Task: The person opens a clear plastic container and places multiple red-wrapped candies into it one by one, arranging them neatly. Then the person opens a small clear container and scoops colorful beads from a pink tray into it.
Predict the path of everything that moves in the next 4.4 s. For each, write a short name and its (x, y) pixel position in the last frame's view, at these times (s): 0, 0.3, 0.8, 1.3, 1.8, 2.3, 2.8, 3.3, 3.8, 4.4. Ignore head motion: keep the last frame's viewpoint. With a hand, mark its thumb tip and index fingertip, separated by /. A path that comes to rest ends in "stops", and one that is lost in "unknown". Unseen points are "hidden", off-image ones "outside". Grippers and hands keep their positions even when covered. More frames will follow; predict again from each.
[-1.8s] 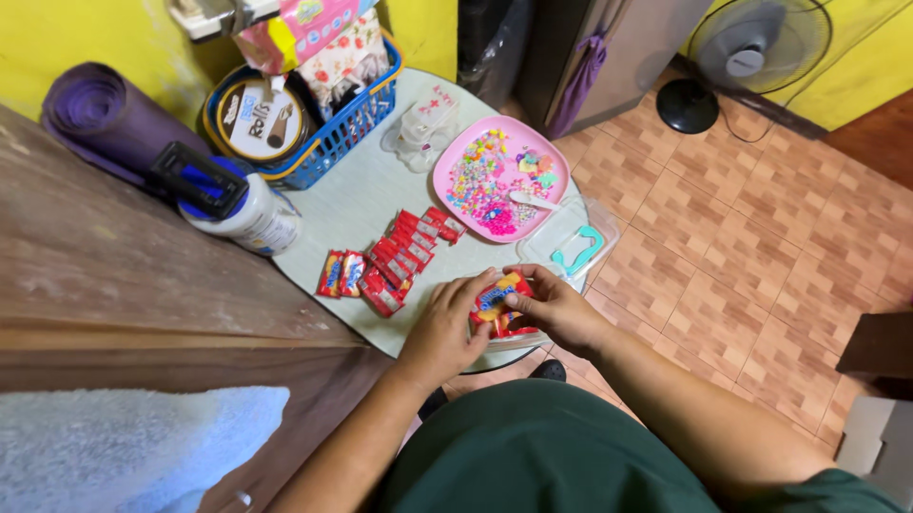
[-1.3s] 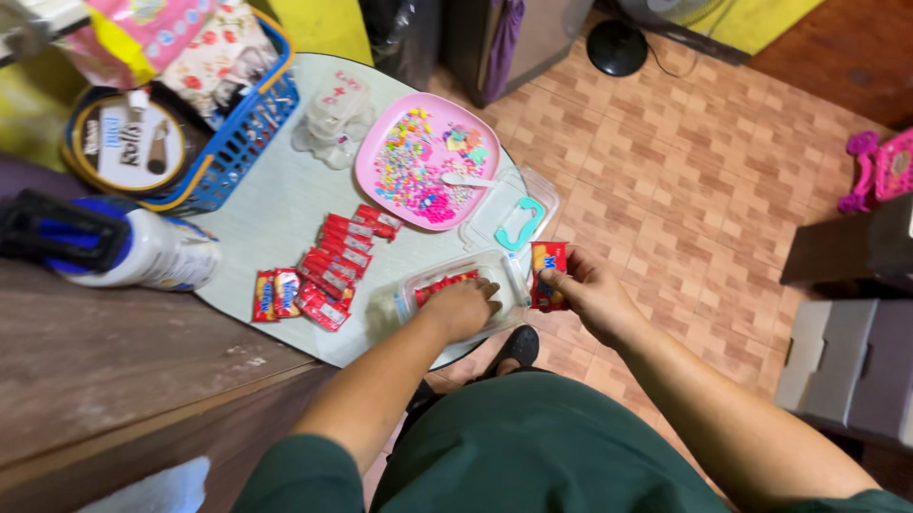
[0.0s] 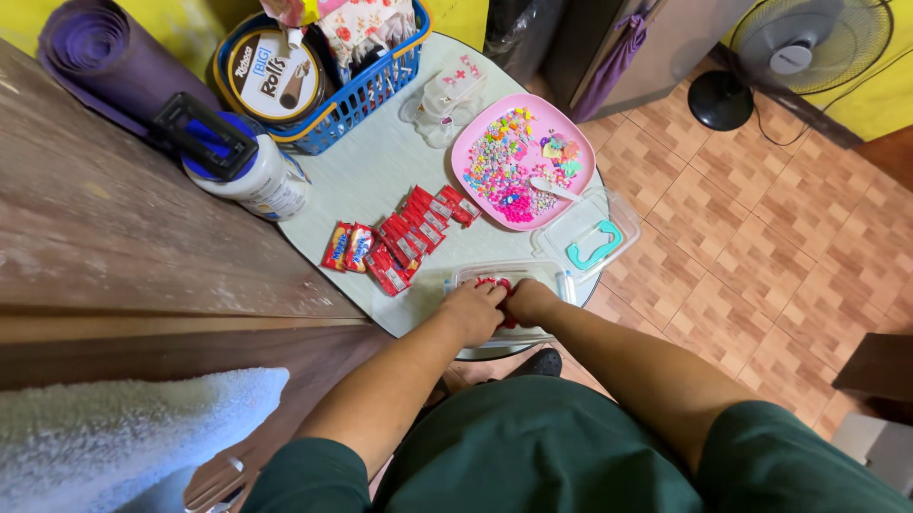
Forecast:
red-wrapped candy packet: (385, 269) (385, 269) (385, 269) (386, 264) (511, 281) (528, 299) (523, 302) (520, 284) (514, 294) (518, 292)
left hand: (489, 327)/(487, 327) (494, 319)/(492, 320) (409, 276)/(371, 255) (405, 275)/(365, 257) (492, 287)/(513, 257) (532, 306)/(538, 277) (525, 321)/(504, 247) (466, 349)/(457, 274) stops
right hand: (506, 304)/(514, 305) (510, 303)/(509, 310) (512, 299)/(515, 296) (507, 295)/(506, 281) (516, 292)/(511, 276) (543, 294)/(542, 277) (540, 309)/(541, 300) (530, 292)/(538, 289) (522, 298)/(530, 290) (526, 304)/(531, 299)

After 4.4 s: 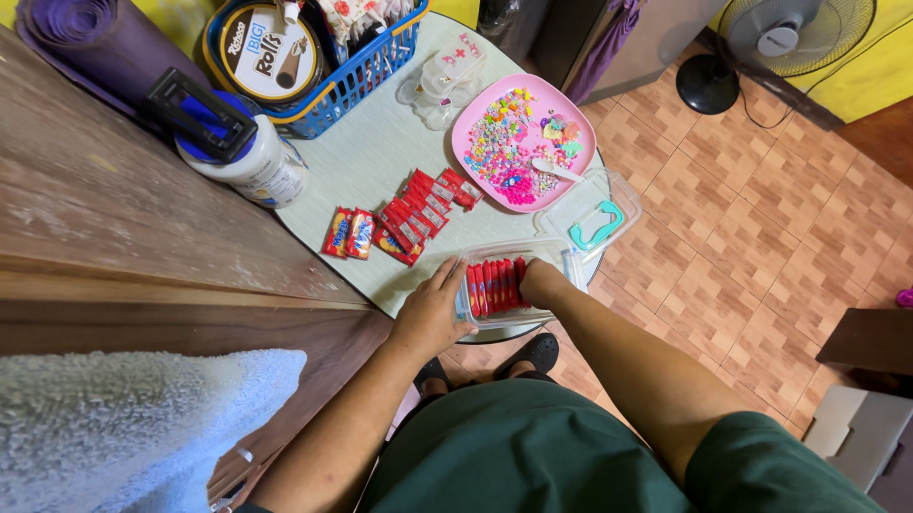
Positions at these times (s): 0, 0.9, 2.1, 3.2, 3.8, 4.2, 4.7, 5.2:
red-wrapped candy packet: (395, 247) (397, 243) (485, 267) (538, 266) (524, 278) (525, 281) hidden hidden
red-wrapped candy packet: (361, 234) (361, 234) (361, 234) (361, 234) (361, 234) (361, 234) (361, 234) (380, 228)
red-wrapped candy packet: (340, 232) (340, 232) (340, 232) (340, 232) (340, 232) (340, 232) (339, 224) (360, 225)
left hand: (473, 334)/(462, 259) (428, 252)/(411, 242) (463, 263)/(473, 267) (487, 333)/(492, 254) (483, 334)/(483, 257) (482, 312)/(463, 251) (388, 233)/(344, 219) (380, 238)/(344, 214)
right hand: (527, 288)/(532, 283) (541, 284)/(533, 267) (523, 286)/(524, 226) (541, 275)/(551, 268) (533, 287)/(538, 288) (537, 276)/(540, 275) (508, 287)/(501, 283) (513, 285)/(505, 280)

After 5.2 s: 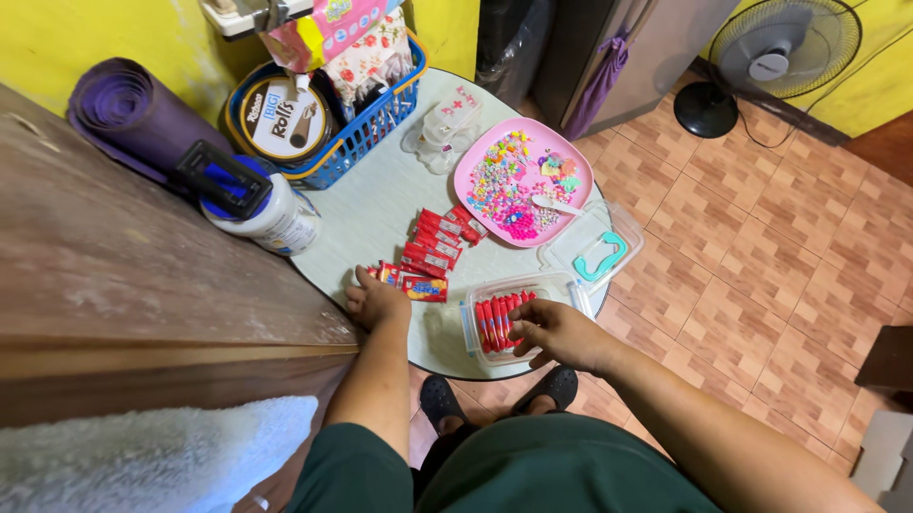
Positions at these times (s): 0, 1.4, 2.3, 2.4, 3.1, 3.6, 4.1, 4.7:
red-wrapped candy packet: (389, 276) (614, 334) (575, 302) (559, 309) (540, 316) (531, 319) (531, 319) hidden
red-wrapped candy packet: (371, 275) (571, 351) (491, 338) (483, 339) (452, 342) (450, 345) (453, 346) (488, 337)
left hand: (390, 286)/(355, 266) (574, 345)/(562, 315) (499, 332)/(499, 313) (491, 333)/(491, 314) (466, 335)/(465, 314) (463, 341)/(462, 318) (465, 344)/(461, 321) (500, 337)/(492, 308)
right hand: (517, 325)/(510, 321) (607, 345)/(601, 331) (576, 319)/(585, 306) (568, 324)/(577, 312) (550, 321)/(553, 322) (542, 326)/(548, 315) (538, 323)/(542, 316) (529, 325)/(518, 307)

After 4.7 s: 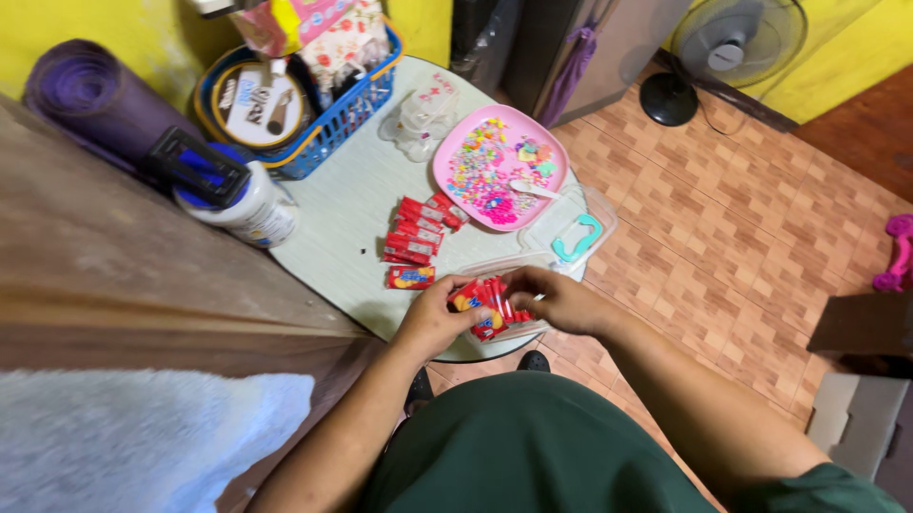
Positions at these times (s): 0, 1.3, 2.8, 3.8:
red-wrapped candy packet: (478, 311) (528, 299) (545, 297) hidden
red-wrapped candy packet: (411, 278) (411, 278) (418, 282) (509, 269)
left hand: (489, 311)/(480, 284) (515, 319)/(527, 312) (422, 283)/(417, 265) (525, 276)/(502, 239)
right hand: (516, 299)/(504, 283) (536, 304)/(546, 284) (540, 286)/(536, 281) (524, 292)/(520, 271)

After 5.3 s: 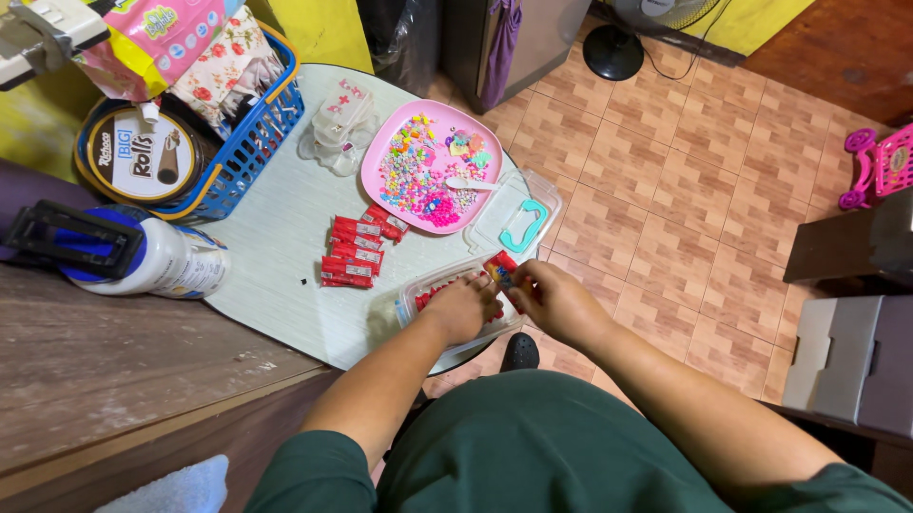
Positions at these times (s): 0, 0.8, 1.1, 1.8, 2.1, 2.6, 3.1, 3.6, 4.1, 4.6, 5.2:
red-wrapped candy packet: (501, 269) (484, 274) (481, 282) (482, 287) (485, 291) (484, 294) (484, 294) (484, 294) (484, 294) (484, 294) hidden
red-wrapped candy packet: (348, 268) (348, 268) (348, 268) (348, 268) (348, 268) (348, 268) (348, 268) (348, 268) (352, 271) (347, 298) (403, 306)
red-wrapped candy packet: (345, 281) (345, 281) (345, 281) (345, 281) (345, 281) (345, 281) (345, 281) (345, 281) (352, 282) (340, 307) (358, 305)
red-wrapped candy packet: (357, 254) (357, 254) (357, 254) (357, 254) (357, 254) (357, 254) (357, 254) (357, 254) (357, 254) (347, 280) (326, 301)
left hand: (484, 317)/(494, 305) (475, 321)/(493, 310) (471, 318)/(483, 313) (470, 318)/(476, 310) (470, 313)/(484, 299) (470, 315)/(481, 298) (470, 320)/(484, 306) (392, 263)/(376, 240) (373, 287)/(338, 258) (369, 303)/(338, 281) (363, 312)/(382, 285)
right hand: (512, 294)/(517, 283) (482, 315)/(485, 287) (496, 311)/(494, 303) (504, 310)/(485, 297) (506, 310)/(492, 301) (506, 315)/(496, 308) (518, 312)/(495, 306) (502, 295)/(493, 276) (484, 314)/(479, 296) (485, 311)/(480, 296) (412, 331)/(415, 294)

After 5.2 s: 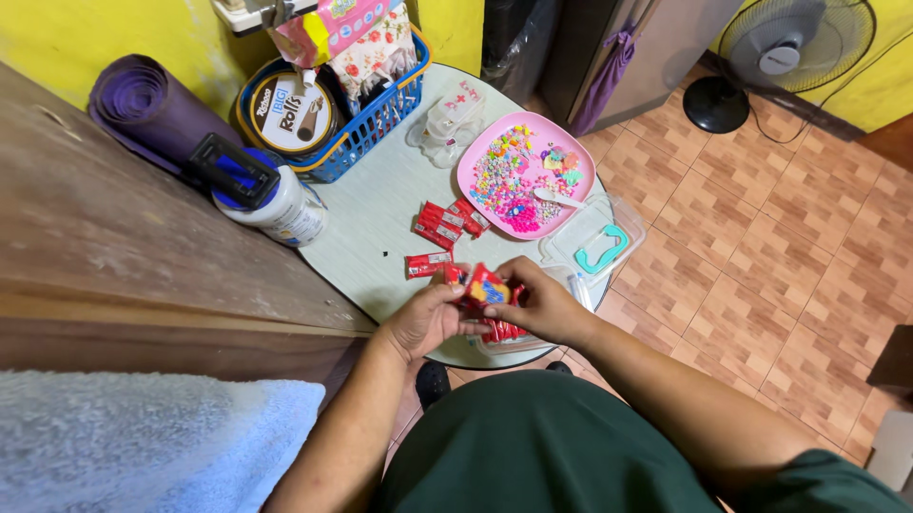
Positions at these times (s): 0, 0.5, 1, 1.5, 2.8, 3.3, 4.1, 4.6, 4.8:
red-wrapped candy packet: (488, 289) (558, 278) (510, 308) (499, 306) hidden hidden hidden hidden hidden
red-wrapped candy packet: (455, 276) (485, 296) (456, 288) (447, 297) (506, 296) (513, 295) (504, 301) hidden hidden
red-wrapped candy packet: (427, 264) (427, 264) (427, 264) (427, 264) (427, 264) (427, 264) (427, 264) (432, 267) (448, 278)
left hand: (456, 285)/(473, 267) (485, 296)/(496, 283) (451, 290)/(448, 272) (443, 300)/(436, 276) (499, 309)/(494, 284) (481, 329)/(471, 295) (442, 290)/(434, 262) (437, 285)/(426, 271) (440, 284)/(455, 281)
right hand: (492, 314)/(499, 283) (548, 288)/(547, 277) (504, 328)/(521, 311) (501, 313)/(500, 307) (512, 307)/(508, 300) (509, 312)/(521, 306) (498, 308)/(503, 310) (517, 305)/(519, 306) (516, 305)/(516, 292)

